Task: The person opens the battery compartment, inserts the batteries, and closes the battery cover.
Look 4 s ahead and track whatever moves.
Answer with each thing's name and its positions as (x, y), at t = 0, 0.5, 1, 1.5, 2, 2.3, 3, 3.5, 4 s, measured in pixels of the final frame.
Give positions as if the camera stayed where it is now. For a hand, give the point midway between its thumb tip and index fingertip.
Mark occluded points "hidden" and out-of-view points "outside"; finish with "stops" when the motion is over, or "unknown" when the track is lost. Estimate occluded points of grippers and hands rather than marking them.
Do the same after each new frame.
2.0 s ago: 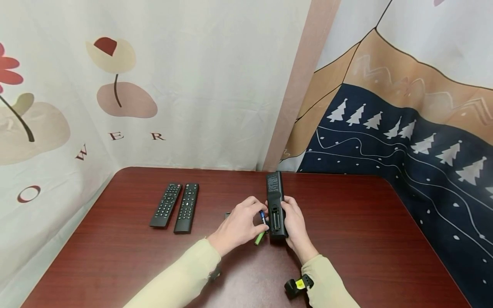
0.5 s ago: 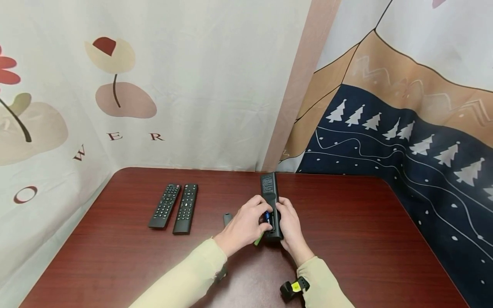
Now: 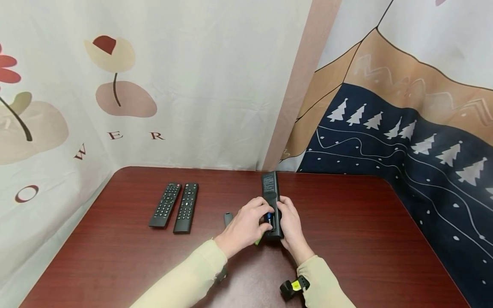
black remote with white buttons: (272, 205) (275, 205) (276, 204) (278, 204) (280, 204) (281, 205) (283, 206) stops
blue battery: (270, 218) (272, 222) (273, 222) (276, 221) (279, 218) (280, 218) (282, 218) stops
left hand: (267, 220) (271, 225) (271, 226) (273, 226) (274, 226) (272, 226) (266, 228) stops
right hand: (269, 200) (272, 199) (273, 199) (275, 197) (277, 197) (277, 199) (281, 199) stops

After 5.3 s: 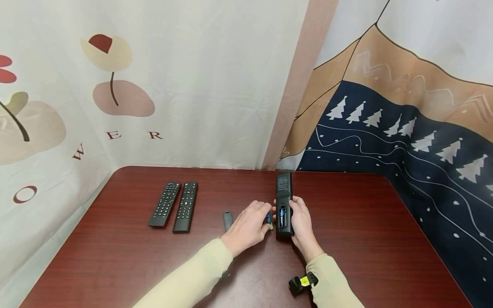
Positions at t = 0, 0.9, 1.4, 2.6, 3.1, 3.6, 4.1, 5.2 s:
black remote with white buttons: (284, 205) (281, 205) (280, 205) (279, 206) stops
left hand: (264, 219) (272, 221) (275, 223) (274, 221) (272, 219) (269, 219) (268, 220) (253, 213)
right hand: (282, 199) (278, 199) (277, 199) stops

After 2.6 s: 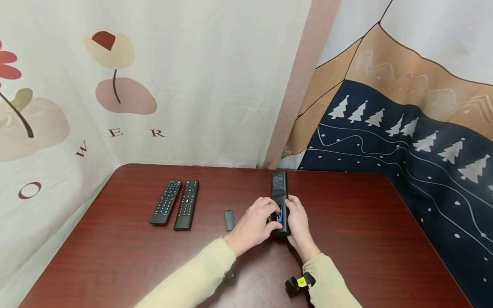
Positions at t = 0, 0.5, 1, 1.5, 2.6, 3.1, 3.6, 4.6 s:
left hand: (275, 220) (273, 218) (270, 217) (269, 218) (254, 212) (244, 212) (236, 213) (228, 218)

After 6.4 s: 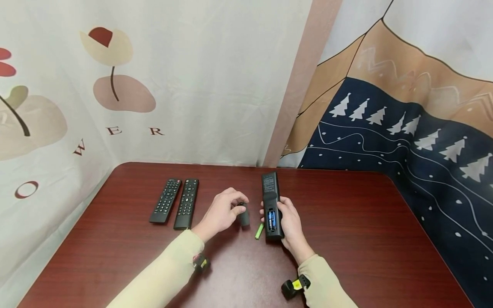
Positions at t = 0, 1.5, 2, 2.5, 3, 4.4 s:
black battery cover: (243, 215) (264, 219) (267, 220) stops
left hand: (240, 206) (259, 210) (262, 212) stops

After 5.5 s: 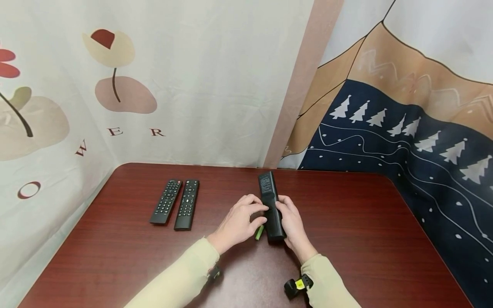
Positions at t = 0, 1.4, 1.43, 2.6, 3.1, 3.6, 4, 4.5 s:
black remote with white buttons: (272, 206) (294, 206) (294, 206) (311, 205) (318, 207) (325, 209) (330, 209) (332, 210)
left hand: (261, 215) (219, 205) (217, 205) (183, 197) (171, 195) (164, 195) stops
right hand: (268, 200) (289, 200) (290, 200) (307, 202) (312, 203) (318, 204) (324, 205) (326, 207)

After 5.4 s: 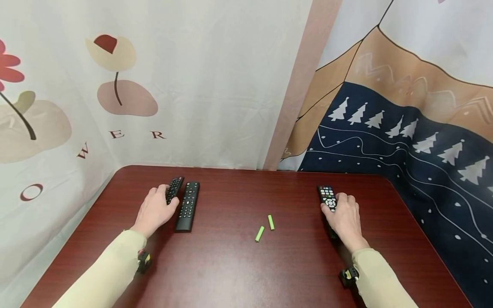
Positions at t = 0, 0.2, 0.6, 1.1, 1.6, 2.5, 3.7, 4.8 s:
black remote with dark buttons: (169, 199) (172, 197) (179, 194) (189, 193) (202, 194) (224, 196) (241, 194) (249, 198)
left hand: (164, 192) (166, 190) (172, 187) (182, 187) (195, 187) (216, 190) (232, 188) (241, 192)
right hand: (325, 202) (324, 200) (317, 199) (308, 199) (297, 200) (280, 202) (253, 201) (244, 199)

